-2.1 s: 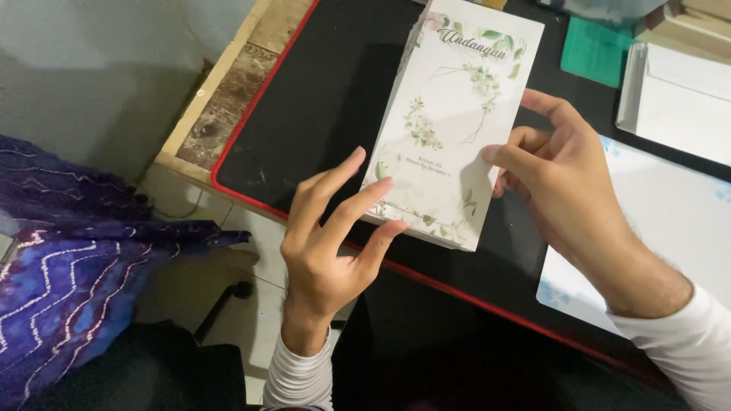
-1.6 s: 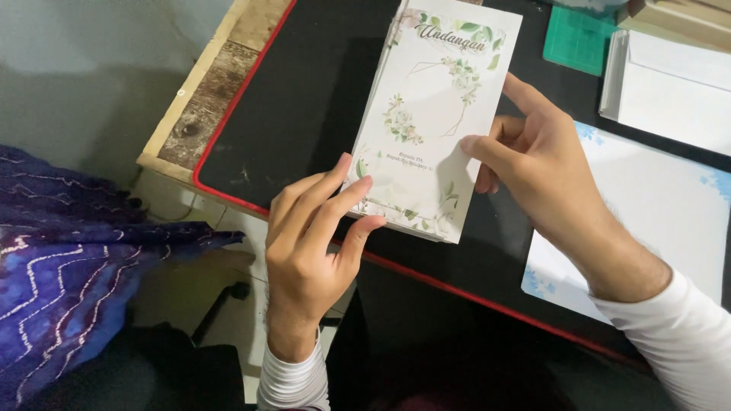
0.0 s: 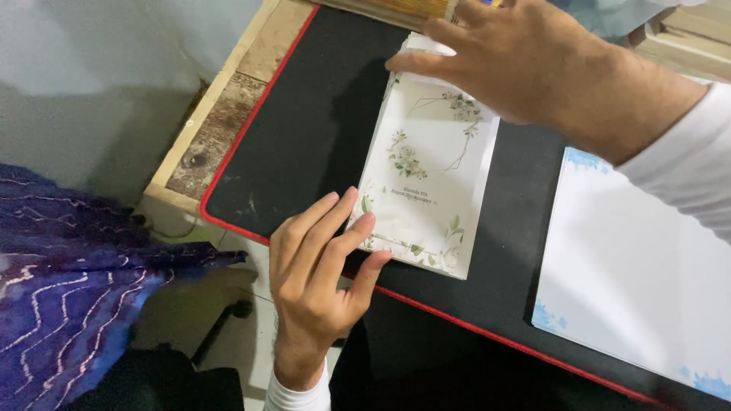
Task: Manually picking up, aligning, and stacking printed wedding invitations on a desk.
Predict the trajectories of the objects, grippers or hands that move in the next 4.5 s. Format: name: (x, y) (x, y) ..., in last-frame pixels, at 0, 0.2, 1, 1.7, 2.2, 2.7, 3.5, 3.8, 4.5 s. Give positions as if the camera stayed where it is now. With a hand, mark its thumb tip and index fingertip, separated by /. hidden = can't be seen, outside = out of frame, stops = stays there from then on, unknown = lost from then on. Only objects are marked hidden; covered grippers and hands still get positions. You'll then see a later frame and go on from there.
left hand: (387, 246)/(373, 220) (381, 243)/(371, 226) (434, 271)/(401, 248) (431, 284)/(402, 252) (427, 277)/(402, 252) (425, 282)/(399, 251) (427, 276)/(405, 249) (427, 272)/(406, 252) (576, 331)/(534, 298)

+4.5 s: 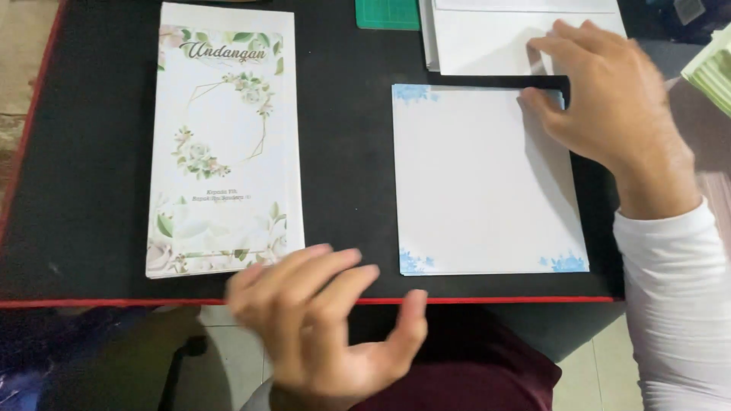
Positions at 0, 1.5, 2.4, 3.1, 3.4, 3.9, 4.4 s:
floral invitation card with blue-cornered inside: (489, 180) (532, 228) (526, 254) (441, 226) (226, 147) (216, 154) (219, 148)
white envelope: (525, 32) (582, 176) hidden hidden hidden hidden hidden
left hand: (411, 280)/(357, 265) (523, 346)/(527, 298) (518, 340)/(506, 336) (380, 382)/(387, 369) (200, 300)/(191, 304) (180, 277)/(176, 258) (191, 263)/(178, 257)
right hand: (535, 95)/(540, 39) (588, 230)/(579, 216) (578, 288)/(585, 296) (499, 258)/(508, 270) (314, 144)/(351, 193) (278, 165)/(309, 190) (297, 153)/(273, 177)

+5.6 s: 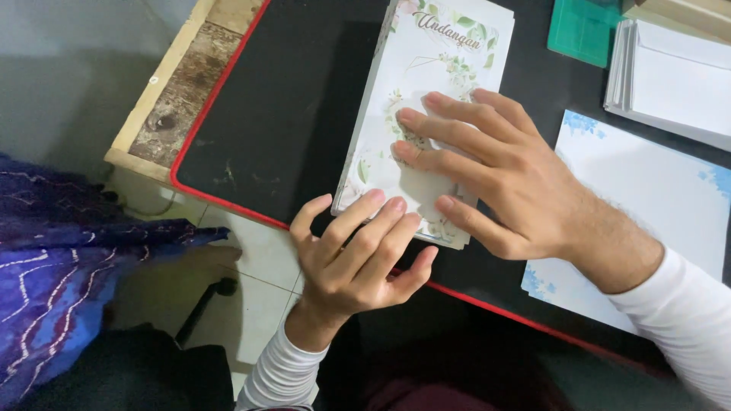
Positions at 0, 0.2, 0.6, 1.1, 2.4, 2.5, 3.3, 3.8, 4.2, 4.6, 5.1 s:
floral invitation card with blue-cornered inside: (640, 217) (640, 217) (640, 217) (640, 217) (640, 217) (640, 217) (692, 242) (694, 232) (698, 239) (729, 266) (673, 252)
white envelope: (685, 78) (685, 78) (685, 78) (685, 78) (685, 78) (685, 78) (698, 87) (678, 90) (724, 100) outside (633, 256)
left hand: (434, 244)/(412, 219) (443, 253)/(414, 217) (442, 267)/(420, 219) (441, 264)/(419, 220) (460, 248)/(424, 227) (469, 237)/(427, 222) (581, 269)/(622, 214) (561, 238)/(596, 218) (584, 260)/(604, 226) (623, 321)/(640, 249) (632, 365)/(668, 285)
right hand: (439, 205)/(397, 151) (421, 207)/(362, 155) (403, 170)/(351, 104) (401, 99)/(367, 24) (604, 169)/(591, 107) (691, 140)/(704, 86) outside/(721, 104) (715, 124)/(721, 109) outside outside outside/(725, 255)

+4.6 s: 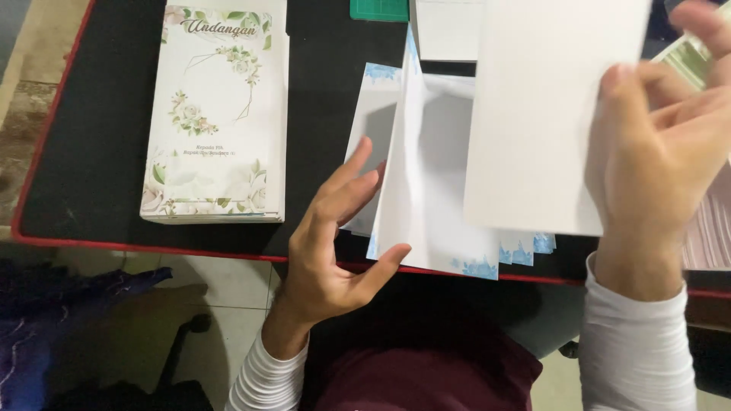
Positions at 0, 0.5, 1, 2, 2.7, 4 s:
floral invitation card with blue-cornered inside: (428, 171) (441, 171) (474, 188) (471, 241) (466, 237) (238, 102)
white envelope: (554, 108) (484, 182) hidden hidden hidden hidden
left hand: (406, 244)/(371, 178) (441, 279)/(429, 201) (441, 288)/(441, 226) (448, 309)/(453, 298) (448, 338)/(442, 296) (202, 226)/(193, 212)
right hand: (618, 70)/(615, 71) (530, 172)/(515, 160) (525, 182)/(513, 180) (529, 271)/(546, 225) (516, 277)/(521, 221) (299, 112)/(305, 129)

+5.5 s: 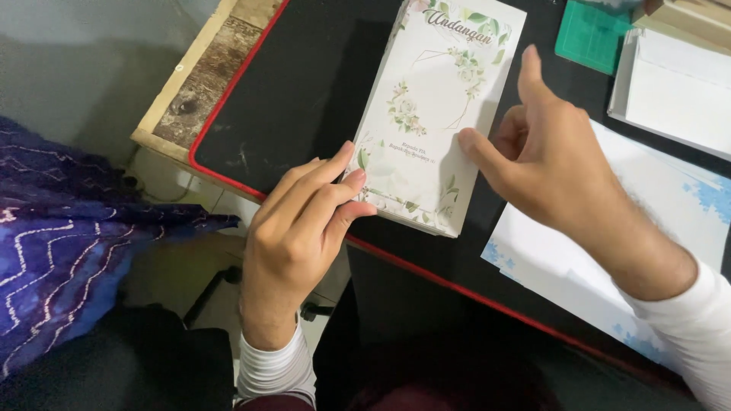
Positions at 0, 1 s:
left hand: (374, 202)/(361, 183) (433, 239)/(411, 212)
right hand: (469, 137)/(529, 46) (405, 175)/(355, 126)

